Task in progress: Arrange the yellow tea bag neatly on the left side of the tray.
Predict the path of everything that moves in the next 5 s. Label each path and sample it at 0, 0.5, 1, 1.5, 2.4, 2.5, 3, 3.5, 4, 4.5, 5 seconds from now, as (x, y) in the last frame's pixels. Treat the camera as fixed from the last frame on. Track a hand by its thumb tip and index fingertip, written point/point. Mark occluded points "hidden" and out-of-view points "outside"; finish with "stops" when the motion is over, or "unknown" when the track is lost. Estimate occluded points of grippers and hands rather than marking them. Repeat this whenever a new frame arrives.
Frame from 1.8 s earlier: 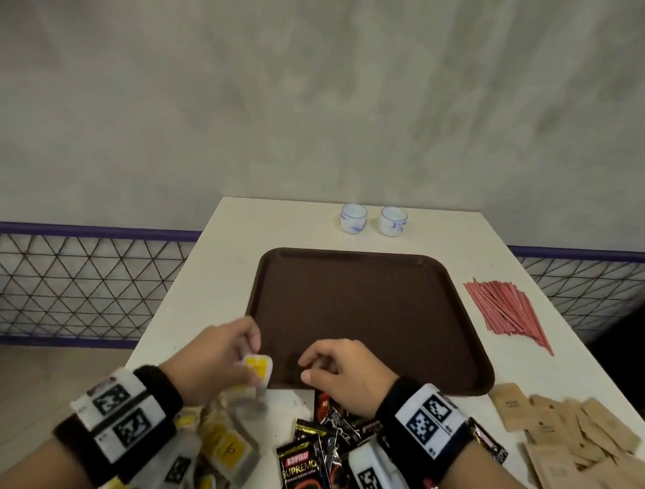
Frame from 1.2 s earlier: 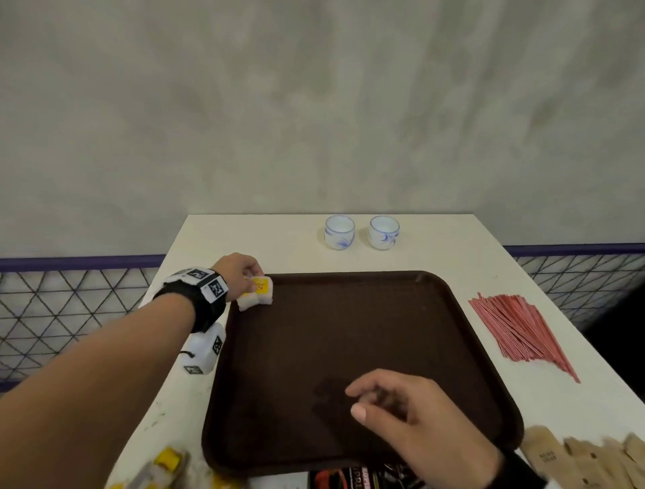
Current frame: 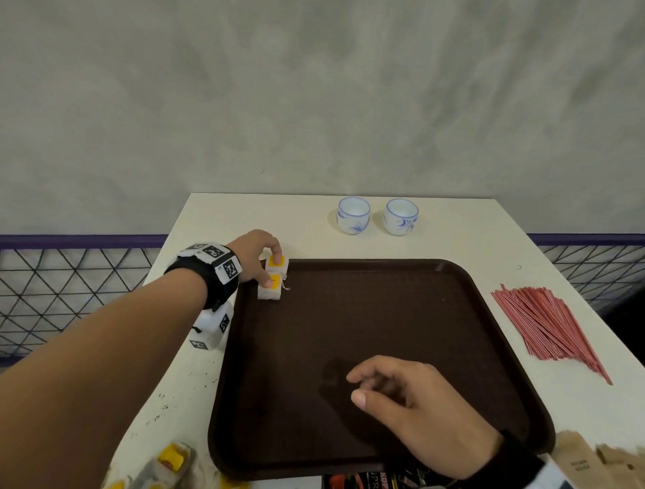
yellow-tagged tea bag: (277, 266) (278, 265) (271, 260) stops
yellow-tagged tea bag: (270, 287) (268, 289) (261, 288) (272, 275) (265, 273) (266, 273) (263, 277) (264, 272) stops
pair of yellow-tagged tea bags: hidden hidden hidden hidden hidden hidden hidden hidden outside (280, 409) (284, 343)
left hand: (270, 287)/(277, 265) (271, 265)/(272, 248) (273, 270)/(280, 250) (260, 266)/(269, 250) (260, 287)/(257, 250) (258, 290)/(256, 249) (236, 268)/(228, 231) outside outside (280, 416)/(277, 371) (273, 336)/(277, 320)
right hand: (351, 391)/(341, 381) (297, 321)/(310, 317) (260, 294)/(271, 289) (271, 278)/(275, 270) (268, 284)/(272, 271) (268, 282)/(273, 272) (276, 274)/(275, 267) (287, 313)/(292, 299) (272, 406)/(270, 389) (285, 404)/(280, 369) (288, 344)/(290, 323)

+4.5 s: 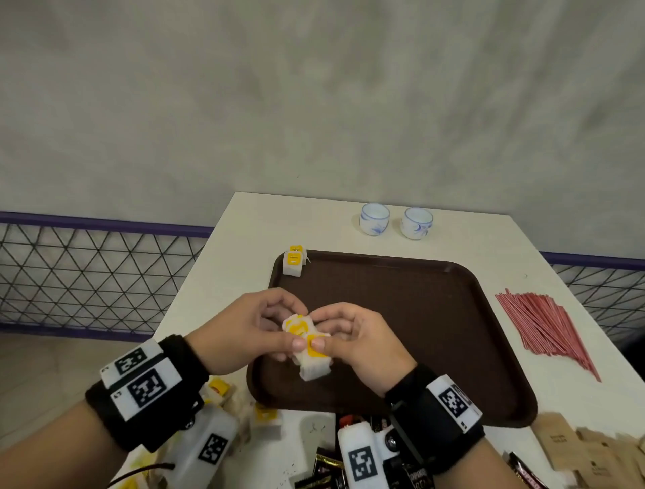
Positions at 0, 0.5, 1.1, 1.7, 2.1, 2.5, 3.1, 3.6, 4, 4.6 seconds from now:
pair of yellow-tagged tea bags: (307, 346) (311, 311) (295, 278) (293, 282) (292, 283) (290, 281) (290, 283) (292, 275) stops
yellow-tagged tea bag: (266, 419) (266, 419) (266, 419) (266, 419) (266, 419) (266, 419) (266, 419) (266, 419) (266, 419) (262, 432)
left hand: (309, 346)/(307, 318) (303, 300)/(307, 288) (283, 270)/(284, 250) (279, 276)/(284, 263) (279, 275)/(286, 264) (279, 276)/(283, 264) (281, 279)/(282, 261) (238, 393)/(250, 362) (200, 478)/(216, 441) outside/(204, 473)
right hand: (312, 343)/(309, 319) (314, 308)/(317, 292) (299, 276)/(301, 262) (296, 284)/(301, 271) (293, 279)/(301, 265) (288, 278)/(298, 260) (304, 280)/(307, 262) (329, 299)/(334, 279) (238, 437)/(276, 427) (270, 435)/(275, 421)

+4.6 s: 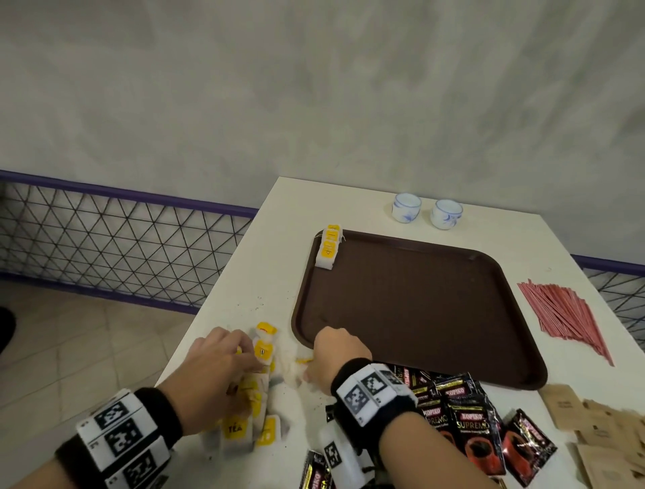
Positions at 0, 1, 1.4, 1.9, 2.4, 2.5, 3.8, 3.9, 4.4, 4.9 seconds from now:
yellow-tagged tea bag: (303, 366) (347, 284) (326, 263) (325, 259) (322, 249) stops
yellow-tagged tea bag: hidden (297, 300) (298, 319) (299, 303) (308, 275) (307, 276) (320, 264) (316, 256) stops
yellow-tagged tea bag: hidden (300, 325) (295, 343) (297, 324) (311, 300) (311, 303) (301, 296) (301, 291) (325, 274) (320, 273)
left hand: (242, 430)/(260, 385) (301, 310)/(300, 304) (305, 325)/(298, 329) (305, 316)/(295, 315) (313, 288)/(312, 272) (312, 291)/(311, 271) (305, 301)/(303, 271) (306, 295)/(304, 266) (308, 359)/(302, 326) (310, 374)/(298, 357)
right hand: (312, 366)/(316, 357) (350, 282)/(349, 281) (331, 266)/(332, 262) (327, 265)/(336, 256) (313, 285)/(313, 279) (312, 286)/(312, 281) (325, 257)/(334, 258) (314, 262)/(316, 262) (325, 280)/(329, 277) (318, 280)/(330, 269)

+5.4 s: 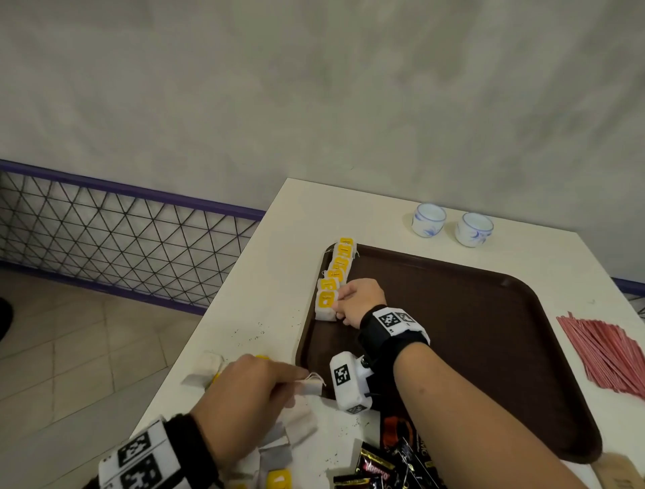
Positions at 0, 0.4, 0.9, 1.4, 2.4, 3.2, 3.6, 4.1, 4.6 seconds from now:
yellow-tagged tea bag: (326, 305) (324, 304) (328, 288) (328, 288) hidden hidden hidden hidden hidden
yellow-tagged tea bag: (308, 386) (303, 359) (308, 330) (331, 312) (327, 310) (325, 304) (325, 304) (325, 304) hidden
yellow-tagged tea bag: hidden hidden hidden hidden (267, 365) (259, 372) (288, 362) (337, 324) (325, 319)
left hand: (300, 378)/(320, 376) (311, 367)/(315, 348) (318, 337)/(315, 313) (312, 336)/(304, 298) (265, 356)/(263, 338) (270, 369)/(264, 370) (307, 357)/(292, 354) (273, 373)/(275, 360) (273, 363)/(273, 349)
right hand: (333, 308)/(334, 300) (334, 298)/(338, 299) (320, 360)/(311, 303) (335, 308)/(333, 307) (329, 308)/(339, 305) (306, 331)/(314, 321) (282, 370)/(292, 350) (343, 321)/(342, 319) (332, 312)/(335, 312)

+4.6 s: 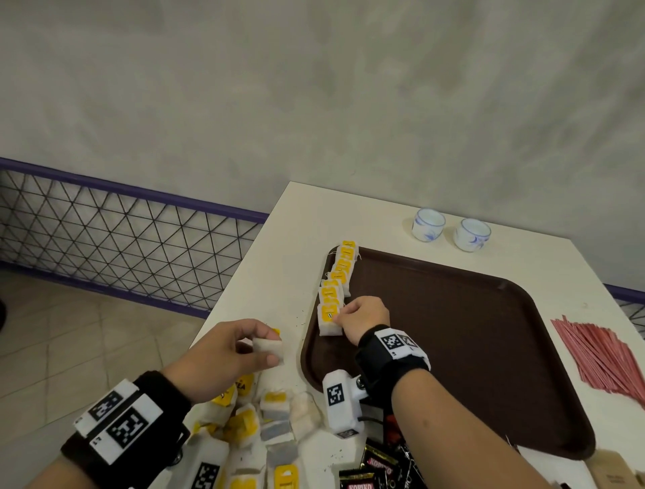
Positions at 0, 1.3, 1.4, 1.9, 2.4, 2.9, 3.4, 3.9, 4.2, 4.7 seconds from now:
yellow-tagged tea bag: (267, 346) (315, 345) (321, 346) (330, 344) (326, 328) (327, 331) (327, 331) hidden hidden hidden
yellow-tagged tea bag: hidden hidden hidden hidden (244, 383) (222, 393) (230, 397) (327, 350) (330, 345) (328, 327)
yellow-tagged tea bag: (275, 403) (275, 403) (275, 403) (275, 403) (275, 403) (273, 408) (278, 408) (365, 371) (371, 369) (338, 345)
left hand: (281, 360)/(281, 346) (318, 356)/(316, 296) (324, 357)/(323, 310) (314, 343)/(318, 337) (268, 335)/(271, 332) (229, 411)/(239, 376) (241, 397)/(238, 397) (323, 346)/(334, 330) (325, 339)/(340, 318) (327, 363)/(321, 319)
right hand: (336, 313)/(339, 312) (319, 348)/(325, 331) (325, 346)/(330, 329) (331, 340)/(337, 329) (330, 327)/(335, 318) (266, 406)/(290, 390) (293, 406)/(276, 402) (373, 382)/(370, 363) (376, 380)/(370, 365) (341, 356)/(340, 344)

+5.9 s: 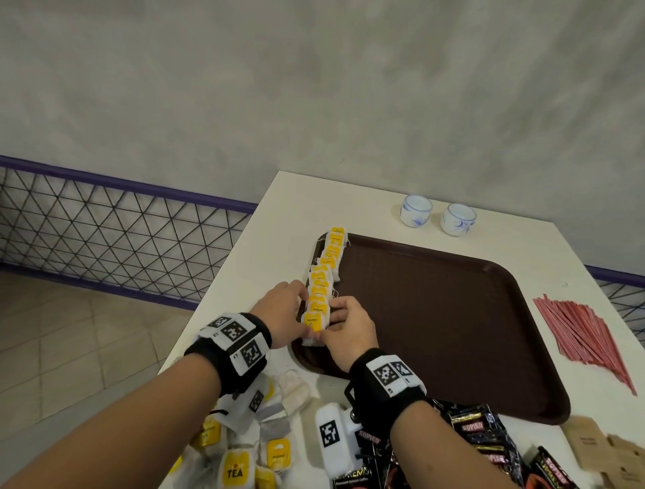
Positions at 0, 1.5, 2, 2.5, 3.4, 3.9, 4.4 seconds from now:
yellow-tagged tea bag: hidden (335, 364) (321, 332) (318, 335) (315, 337) (315, 343) (312, 328)
yellow-tagged tea bag: hidden (287, 373) (294, 361) (287, 353) (315, 358) (344, 343) (323, 348)
left hand: (314, 331)/(310, 296) (294, 390)/(281, 375) (291, 369)/(291, 359) (281, 363)/(281, 352) (311, 375)/(312, 352) (309, 327)/(304, 306) (310, 329)/(306, 315)
right hand: (310, 331)/(327, 303) (332, 368)/(333, 371) (319, 338)/(321, 331) (319, 343)/(323, 337) (311, 358)/(319, 368) (339, 337)/(342, 336) (321, 348)/(326, 339)

